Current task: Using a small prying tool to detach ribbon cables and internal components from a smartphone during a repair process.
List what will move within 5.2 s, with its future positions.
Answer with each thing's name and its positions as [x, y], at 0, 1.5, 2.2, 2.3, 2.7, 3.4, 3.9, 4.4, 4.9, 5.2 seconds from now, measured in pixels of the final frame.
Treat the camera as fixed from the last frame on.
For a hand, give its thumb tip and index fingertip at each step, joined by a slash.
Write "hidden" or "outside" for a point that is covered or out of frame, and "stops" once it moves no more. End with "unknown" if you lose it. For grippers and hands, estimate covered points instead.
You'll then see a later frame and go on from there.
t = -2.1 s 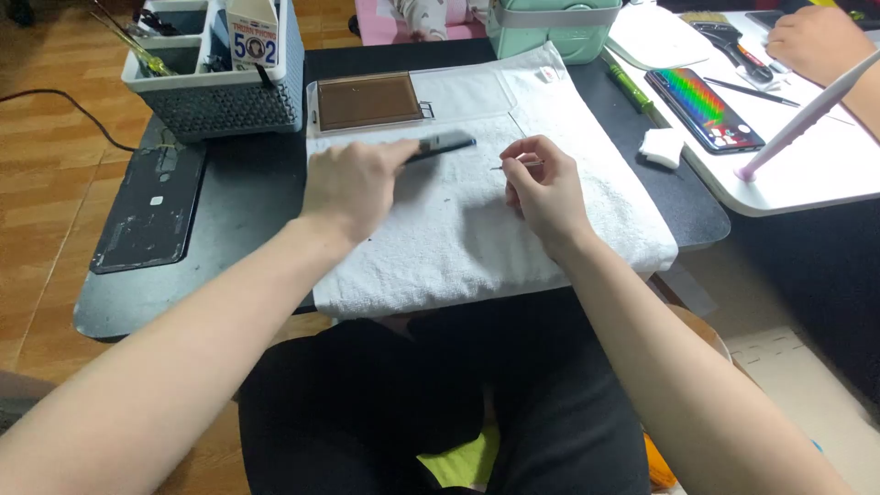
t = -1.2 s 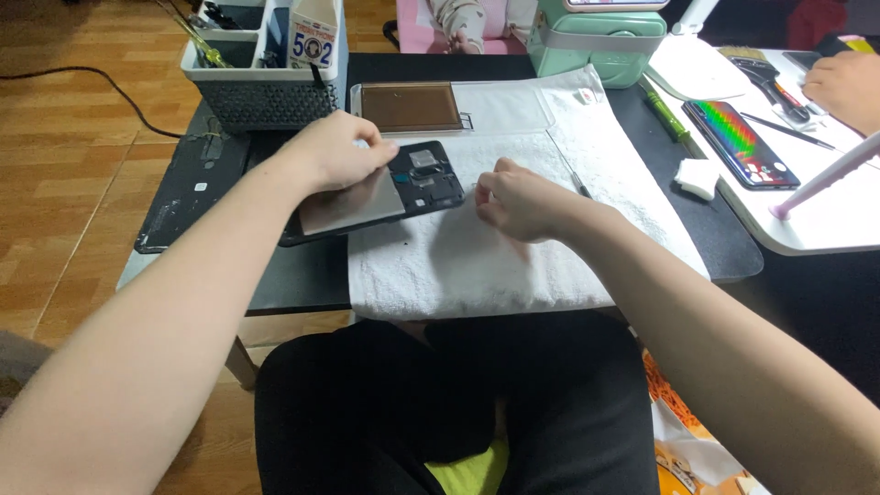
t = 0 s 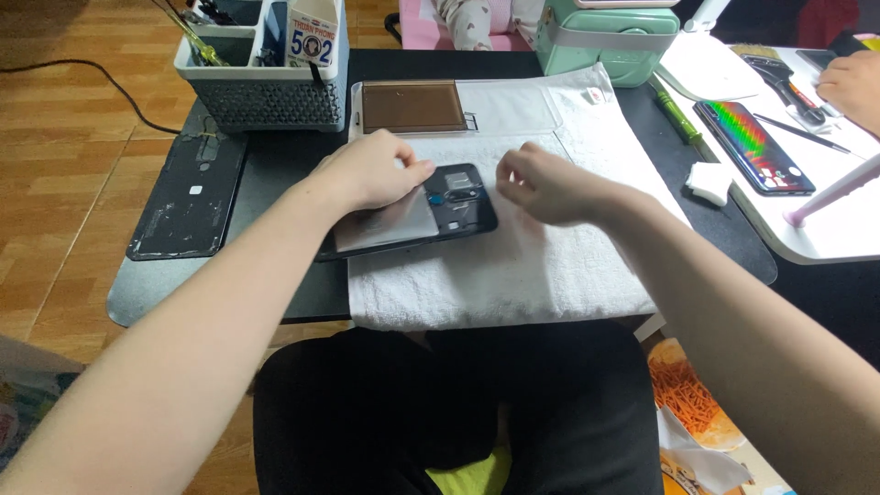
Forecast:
opened black smartphone with silver battery: [408, 210] [460, 214] [460, 221] stops
small thin metal screwdriver tool: hidden [497, 117] [497, 165] [496, 166] hidden hidden hidden hidden hidden [478, 167]
left hand: [430, 168]/[418, 193] [467, 177]/[462, 189] [470, 179]/[471, 187] [469, 181]/[471, 185] [463, 185]/[472, 182] [469, 188]/[469, 186] [476, 189]/[471, 188] [466, 188]/[469, 188] stops
right hand: [500, 185]/[500, 187] [494, 110]/[486, 105] [480, 172]/[483, 189] [479, 172]/[491, 188] [474, 173]/[491, 189] [487, 172]/[497, 189] [478, 188]/[488, 195] [474, 188]/[486, 186] [477, 178]/[496, 192] [468, 179]/[483, 199]

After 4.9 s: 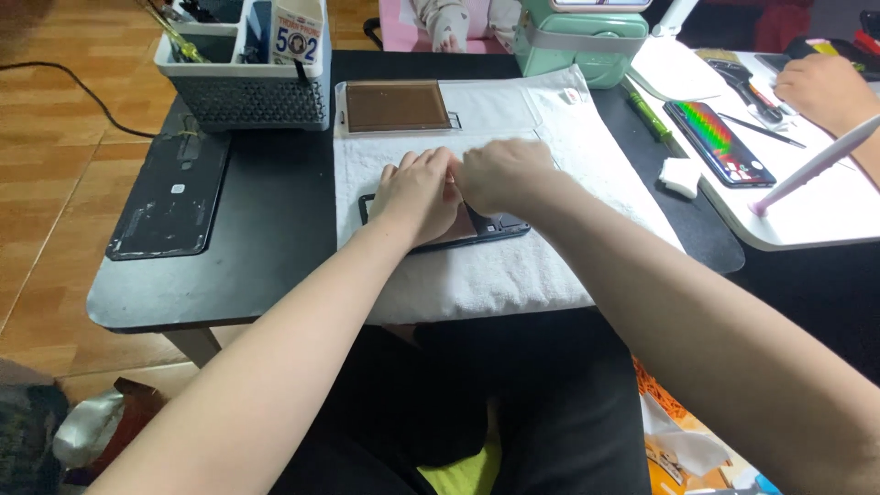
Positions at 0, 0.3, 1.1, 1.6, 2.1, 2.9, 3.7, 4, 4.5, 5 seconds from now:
left hand: [448, 191]/[452, 184] [452, 190]/[458, 187] [464, 198]/[464, 193] [424, 179]/[453, 176] [449, 191]/[457, 177] [449, 195]/[445, 185] [452, 190]/[453, 190] [452, 193]/[457, 190] [450, 195]/[459, 194] [450, 197]/[458, 201]
right hand: [465, 174]/[484, 188] [457, 175]/[471, 196] [464, 164]/[491, 185] [457, 166]/[483, 187] [454, 173]/[464, 185] [462, 183]/[444, 163] [452, 172]/[436, 153] [464, 180]/[441, 153] [472, 186]/[445, 158] [463, 185]/[440, 162]

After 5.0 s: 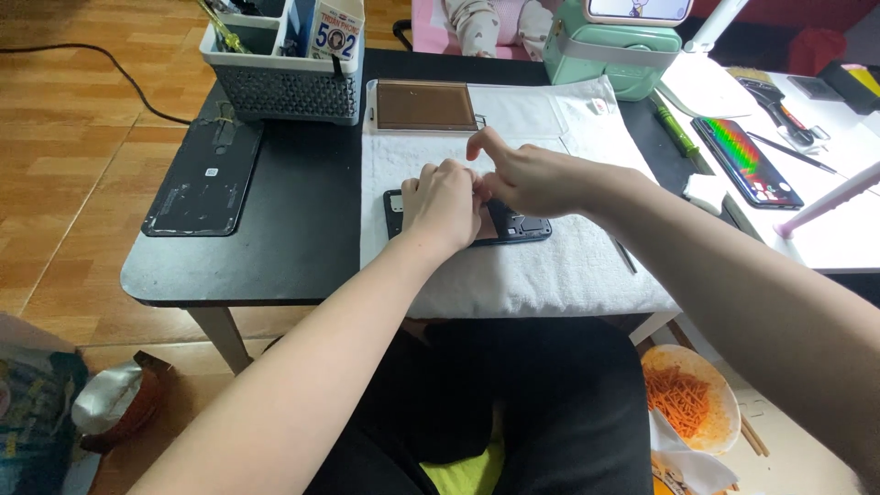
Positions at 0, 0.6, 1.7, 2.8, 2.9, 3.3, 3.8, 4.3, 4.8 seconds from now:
left hand: [475, 200]/[482, 204] [474, 193]/[476, 182] [476, 197]/[473, 180] [474, 199]/[476, 184] [474, 198]/[477, 184] [475, 197]/[476, 184] stops
right hand: [491, 189]/[469, 165] [494, 188]/[492, 173] [488, 178]/[480, 167] [494, 186]/[481, 166] [499, 187]/[480, 164] [489, 182]/[475, 165] [502, 190]/[477, 176] [501, 195]/[487, 197] [497, 201]/[488, 200]

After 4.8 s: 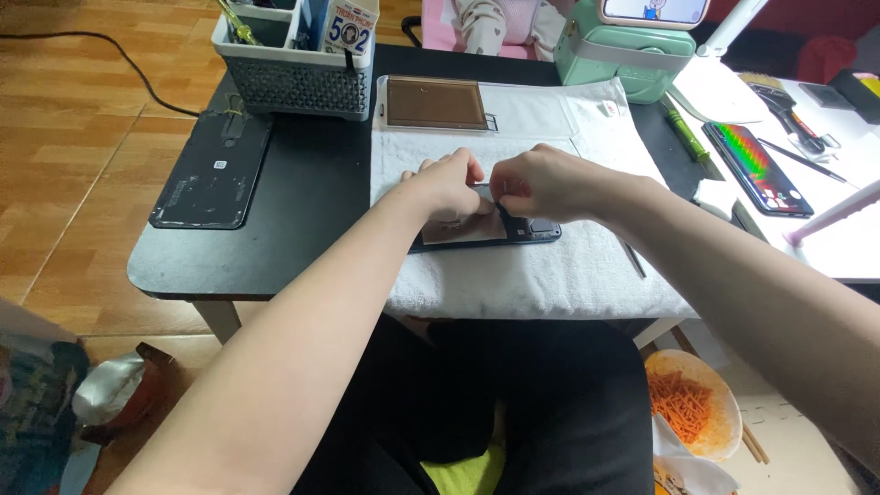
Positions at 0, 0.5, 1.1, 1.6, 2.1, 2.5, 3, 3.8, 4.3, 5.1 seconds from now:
small thin metal screwdriver tool: hidden [496, 189] [506, 185] [515, 182] [533, 175] [583, 191] [576, 196] [575, 195] [572, 195] [582, 190]
left hand: [495, 210]/[478, 180] [499, 209]/[479, 181] [499, 208]/[479, 182] [493, 205]/[483, 180] [507, 187]/[507, 181] [476, 115]/[479, 121] [468, 104]/[484, 124] [442, 124]/[462, 127] [438, 122]/[465, 119] [453, 130]/[467, 112]
right hand: [506, 200]/[496, 199] [501, 200]/[497, 198] [496, 201]/[498, 200] [501, 197]/[501, 193] [503, 189]/[499, 185] [557, 183]/[572, 180] [554, 189]/[556, 187] [559, 193]/[556, 190] [557, 194]/[554, 192] [567, 185]/[577, 179]

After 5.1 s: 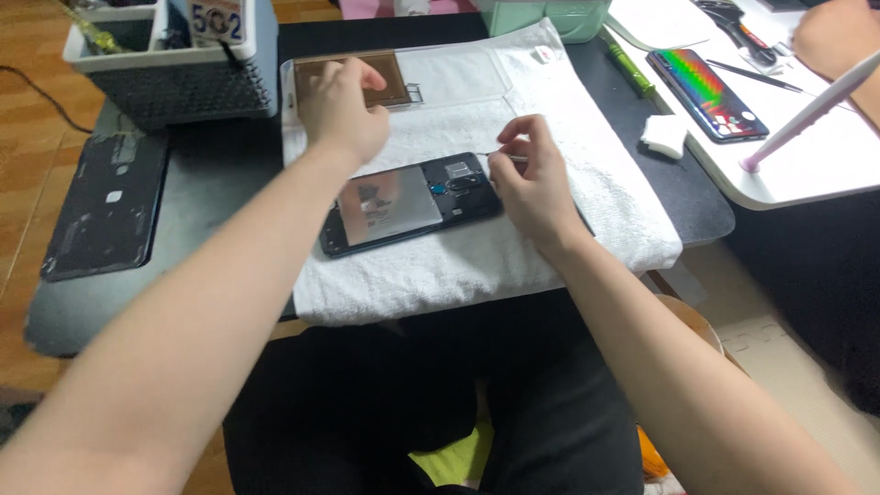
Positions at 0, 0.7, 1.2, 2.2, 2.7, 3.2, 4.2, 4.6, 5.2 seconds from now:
opened black smartphone with silver battery: [408, 203] [408, 207] [409, 203] [411, 182] [412, 190] stops
small thin metal screwdriver tool: [510, 158] [528, 140] [531, 140] [530, 141] [507, 151] [473, 157] hidden hidden hidden
left hand: [369, 112]/[380, 89] [444, 247]/[411, 158] [442, 249]/[417, 162] [437, 139]/[448, 146] [430, 150]/[434, 155] [433, 150]/[436, 159] stops
right hand: [494, 155]/[502, 146] [542, 114]/[525, 136] [535, 112]/[522, 136] [526, 112]/[514, 137] [491, 134]/[491, 157] [453, 152]/[471, 170] [447, 160]/[478, 188] [440, 153]/[472, 179] [449, 158]/[458, 168]

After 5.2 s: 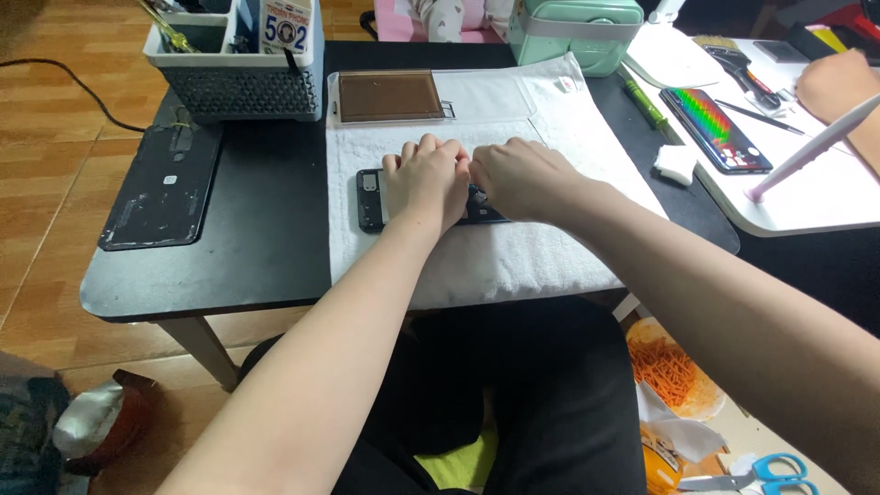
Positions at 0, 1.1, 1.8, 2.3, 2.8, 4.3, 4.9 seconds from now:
opened black smartphone with silver battery: [440, 198] [442, 197] [446, 197] [437, 173] [432, 146] [391, 197] [400, 195]
small thin metal screwdriver tool: hidden hidden [508, 175] [552, 174] [546, 167] hidden hidden
left hand: [463, 164]/[463, 174] [463, 165]/[461, 172] [478, 202]/[438, 183] [455, 179]/[467, 179] [448, 146]/[462, 140] [412, 149]/[412, 171] [405, 148]/[401, 171]
right hand: [484, 168]/[489, 179] [477, 181]/[469, 155] [515, 175]/[500, 151] [557, 172]/[558, 149] [550, 170]/[545, 157] [479, 134]/[482, 137] [438, 90]/[441, 98]

